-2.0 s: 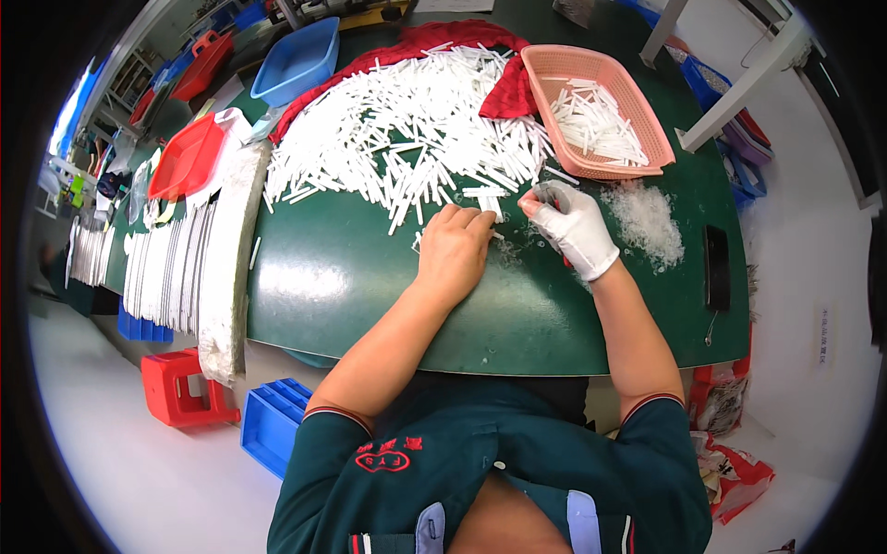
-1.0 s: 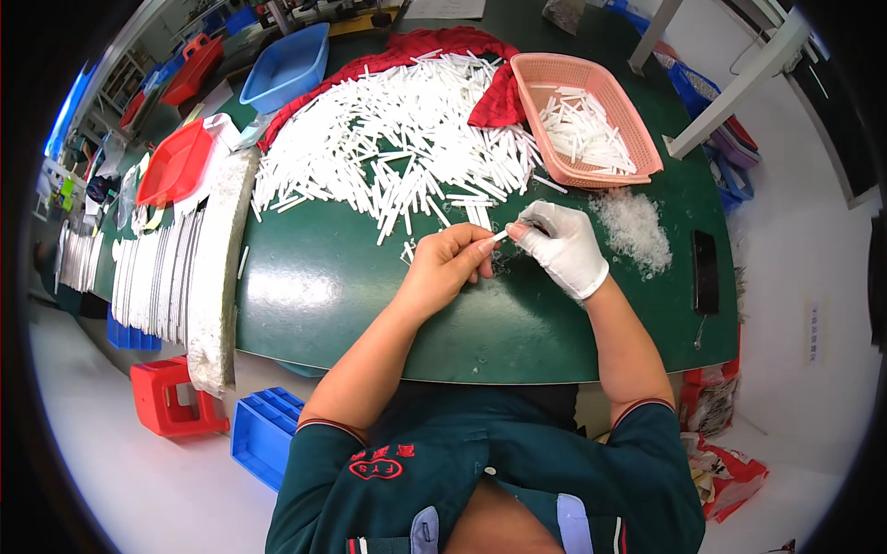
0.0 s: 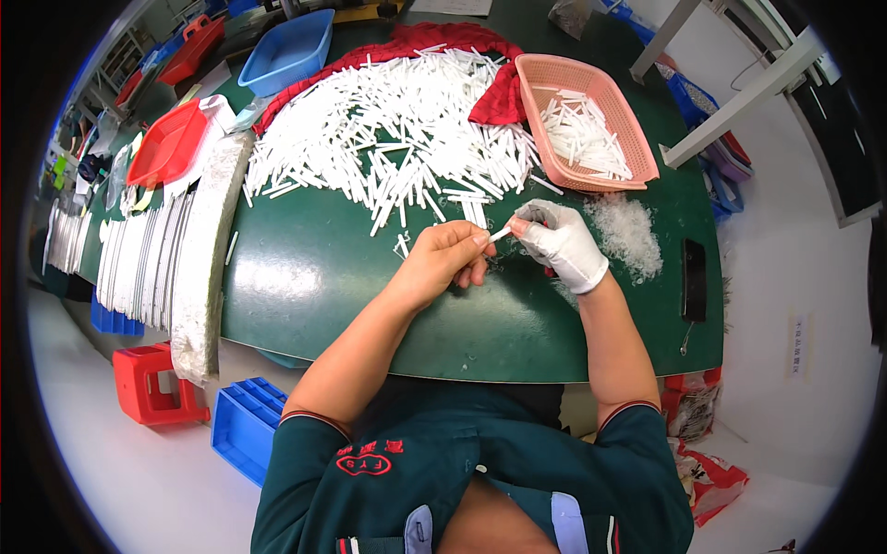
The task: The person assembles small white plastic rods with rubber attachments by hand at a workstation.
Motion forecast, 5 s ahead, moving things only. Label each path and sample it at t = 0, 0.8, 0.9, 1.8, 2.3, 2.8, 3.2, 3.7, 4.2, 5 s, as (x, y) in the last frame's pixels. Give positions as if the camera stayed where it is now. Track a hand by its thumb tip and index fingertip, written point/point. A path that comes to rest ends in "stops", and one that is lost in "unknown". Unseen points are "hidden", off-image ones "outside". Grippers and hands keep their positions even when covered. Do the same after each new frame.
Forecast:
red-handled metal hand tool: (538, 235) (517, 226) (518, 227) (540, 242) (519, 228) (528, 236) (535, 233) (534, 223) (518, 232) (518, 246)
left hand: (483, 235)/(489, 255) (485, 233)/(487, 246) (486, 234)/(488, 246) (488, 245)/(482, 235) (490, 242)/(492, 247) (490, 239)/(495, 254) (487, 234)/(493, 252) (491, 246)/(500, 248) (489, 241)/(506, 245) (490, 242)/(498, 247)
right hand: (511, 223)/(511, 228) (511, 226)/(512, 214) (510, 225)/(512, 215) (512, 248)/(529, 256) (502, 235)/(519, 227) (504, 238)/(509, 245) (513, 240)/(524, 239) (518, 230)/(516, 223) (500, 242)/(509, 232) (501, 244)/(511, 250)

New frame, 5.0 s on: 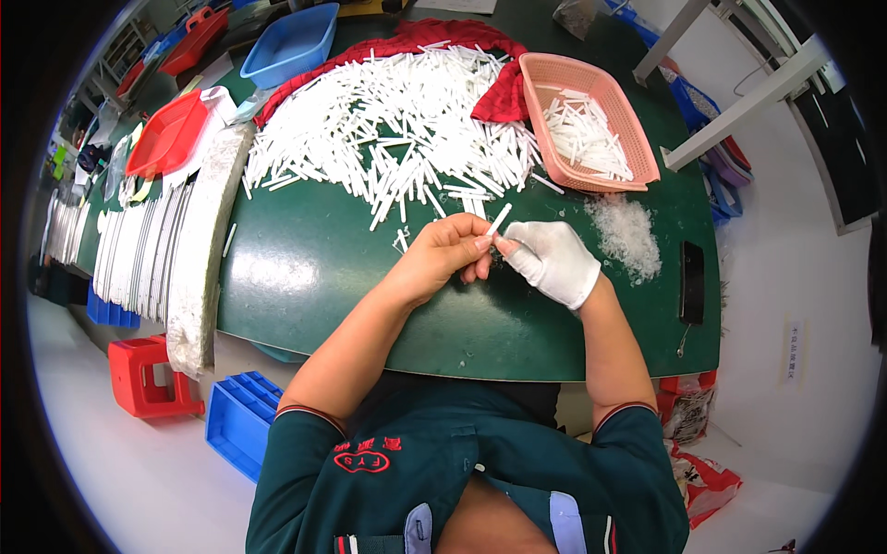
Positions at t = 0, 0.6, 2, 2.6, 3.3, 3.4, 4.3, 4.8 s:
red-handled metal hand tool: (518, 244) (515, 230) (551, 216) (528, 214) (527, 224) (523, 228) (512, 232) (510, 235)
white plastic rod: (498, 222) (501, 224) (512, 236) hidden hidden hidden hidden hidden
white plastic rod: hidden hidden hidden (472, 234) (494, 217) (485, 219) (490, 234) (491, 236)
left hand: (490, 238)/(498, 244) (489, 237)/(508, 247) (496, 256)/(507, 261) (454, 216)/(458, 211) (460, 213)/(461, 205) (478, 223)/(483, 213) (486, 242)/(483, 232) (487, 244)/(485, 235)
right hand: (502, 241)/(512, 247) (497, 239)/(508, 231) (523, 211)/(528, 213) (515, 210)/(517, 202) (506, 232)/(511, 224) (502, 237)/(507, 231) (494, 242)/(512, 230) (494, 240)/(512, 236)

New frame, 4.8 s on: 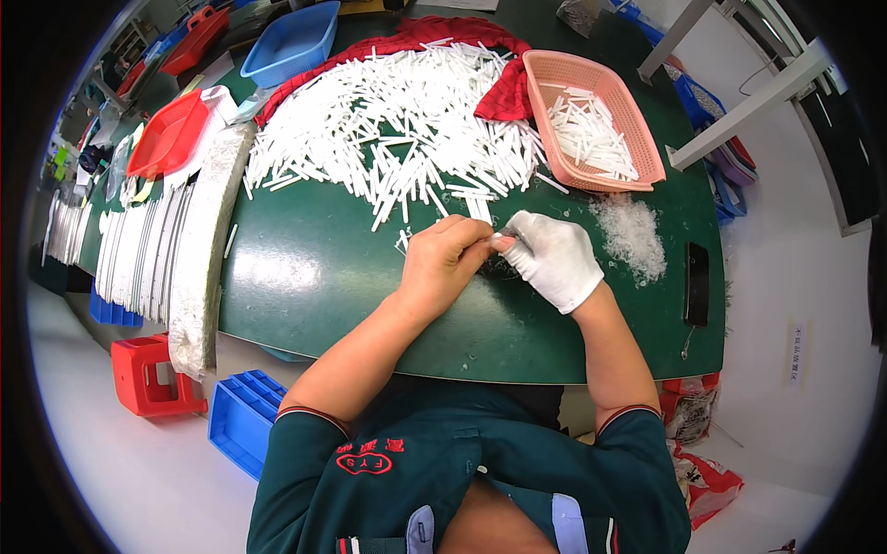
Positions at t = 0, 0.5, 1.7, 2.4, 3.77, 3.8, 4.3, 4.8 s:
red-handled metal hand tool: (513, 235) (535, 224) (559, 213) (532, 198) (520, 226) (516, 226) (535, 224) (517, 234)
white plastic rod: (493, 237) (490, 229) (520, 227) hidden hidden hidden hidden hidden
left hand: (490, 245)/(487, 236) (494, 245)/(492, 237) (499, 254)/(500, 262) (455, 206)/(459, 207) (490, 230)/(498, 220) (488, 233)/(496, 221) (491, 240)/(495, 235) (495, 245)/(491, 233)
right hand: (496, 241)/(514, 237) (513, 226)/(529, 225) (537, 206)/(540, 209) (521, 190)/(528, 183) (507, 240)/(514, 235) (500, 242)/(506, 236) (512, 238)/(531, 227) (496, 245)/(521, 233)

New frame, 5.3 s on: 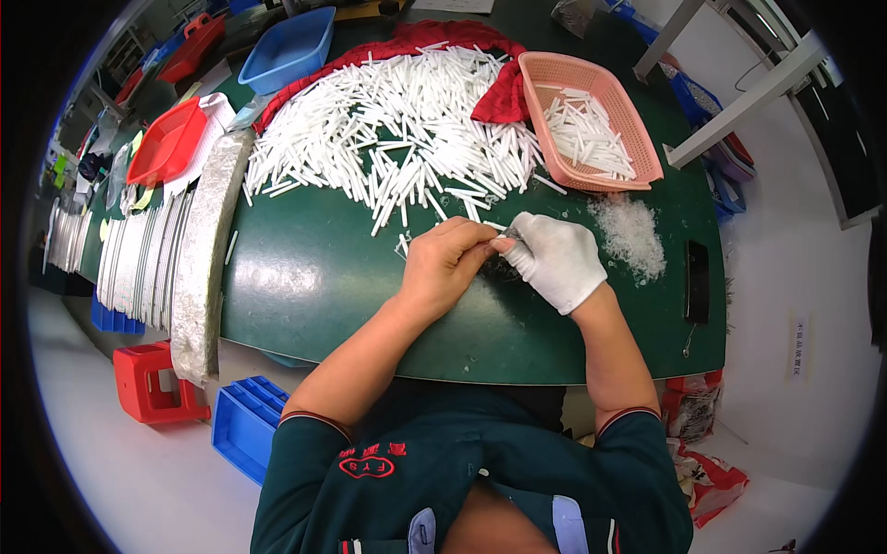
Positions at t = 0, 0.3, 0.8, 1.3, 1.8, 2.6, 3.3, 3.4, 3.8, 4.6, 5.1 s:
red-handled metal hand tool: (513, 234) (509, 235) (524, 233) (519, 233) (518, 235) (541, 225) (561, 208) (559, 210) (595, 205) (538, 222) (535, 227)
white plastic rod: (498, 238) (496, 239) (495, 238) (502, 238) (502, 239) (503, 242) (516, 225) (513, 226) (553, 177) hidden hidden
left hand: (492, 247)/(493, 236) (490, 248)/(492, 237) (489, 244)/(489, 234) (495, 248)/(498, 241) (494, 248)/(501, 241) (498, 253)/(500, 260) (495, 250)/(498, 249) (496, 251)/(498, 249) (475, 228)/(479, 233) (476, 232)/(480, 226) (485, 232)/(492, 232)
right hand: (497, 241)/(522, 239) (498, 242)/(522, 241) (506, 244)/(529, 235) (500, 245)/(522, 236) (501, 244)/(525, 239) (515, 235)/(517, 229) (534, 207)/(537, 210) (532, 207)/(535, 210) (573, 176)/(578, 179) (520, 229)/(526, 224) (510, 233)/(517, 232)

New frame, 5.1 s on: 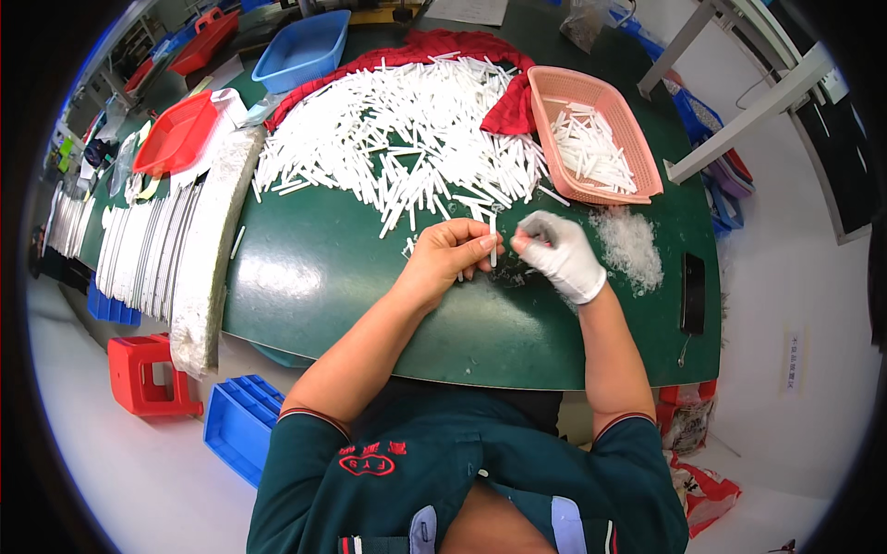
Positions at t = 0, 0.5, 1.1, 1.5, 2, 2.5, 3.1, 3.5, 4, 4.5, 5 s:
red-handled metal hand tool: (539, 235) (540, 236) (571, 230) (560, 236) (543, 228) (515, 244) (512, 243) (511, 244) (542, 238) (613, 187) (496, 216)
white plastic rod: (493, 241) (510, 250) (531, 230) (520, 234) (490, 239) (496, 243) (500, 246) (501, 243) (500, 243) (586, 177) hidden
left hand: (491, 238)/(498, 239) (505, 258)/(507, 263) (494, 250)/(495, 262) (504, 257)/(509, 240) (495, 246)/(502, 233) (498, 252)/(493, 242) (502, 253)/(495, 244) (498, 253)/(495, 243) (501, 254)/(495, 254) (504, 267)/(495, 264) (508, 271)/(493, 272)
right hand: (515, 240)/(522, 239) (515, 235)/(518, 233) (546, 210)/(549, 216) (538, 209)/(541, 219) (524, 225)/(532, 223) (496, 251)/(519, 244) (498, 252)/(519, 248) (498, 250)/(523, 253) (517, 248)/(524, 239) (584, 178)/(595, 180) (499, 221)/(507, 219)

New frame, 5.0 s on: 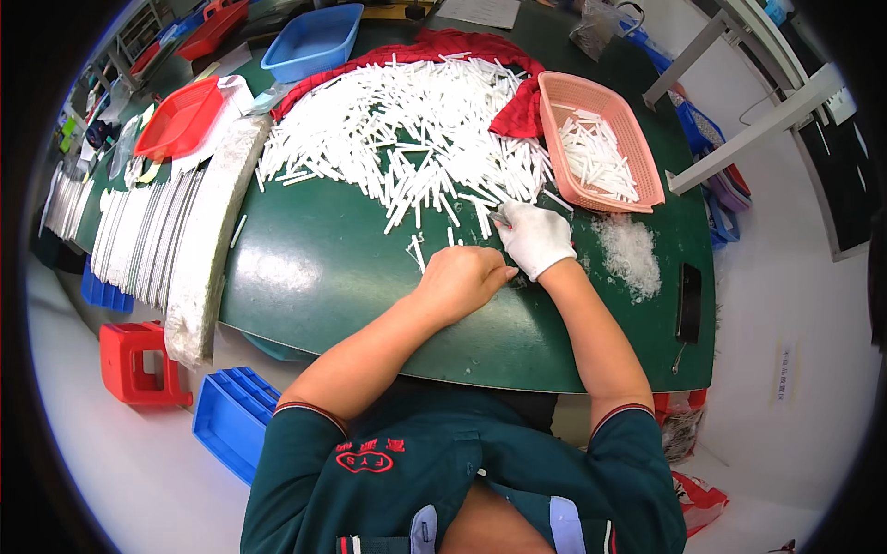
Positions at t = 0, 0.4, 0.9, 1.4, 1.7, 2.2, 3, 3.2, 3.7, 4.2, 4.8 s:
red-handled metal hand tool: (499, 217) (535, 211) (498, 223) (526, 245) (534, 232) (520, 239) (557, 238) (548, 238) (522, 239) stops
white plastic rod: hidden hidden hidden (495, 226) (500, 235) stops
left hand: (510, 272)/(495, 272) (490, 240)/(478, 244) (488, 242)/(478, 246) (492, 232)/(496, 230) (498, 244)/(496, 246) (502, 253)/(499, 255) (501, 254)/(498, 254) (502, 254)/(500, 255) (501, 252)/(495, 251) stops
right hand: (502, 222)/(509, 221) (521, 214)/(529, 210) (503, 226)/(514, 226) (501, 249)/(513, 244) (525, 236)/(533, 231) (513, 243)/(529, 242) (539, 241)/(557, 238) (526, 246)/(539, 238) (516, 244)/(524, 239) stops

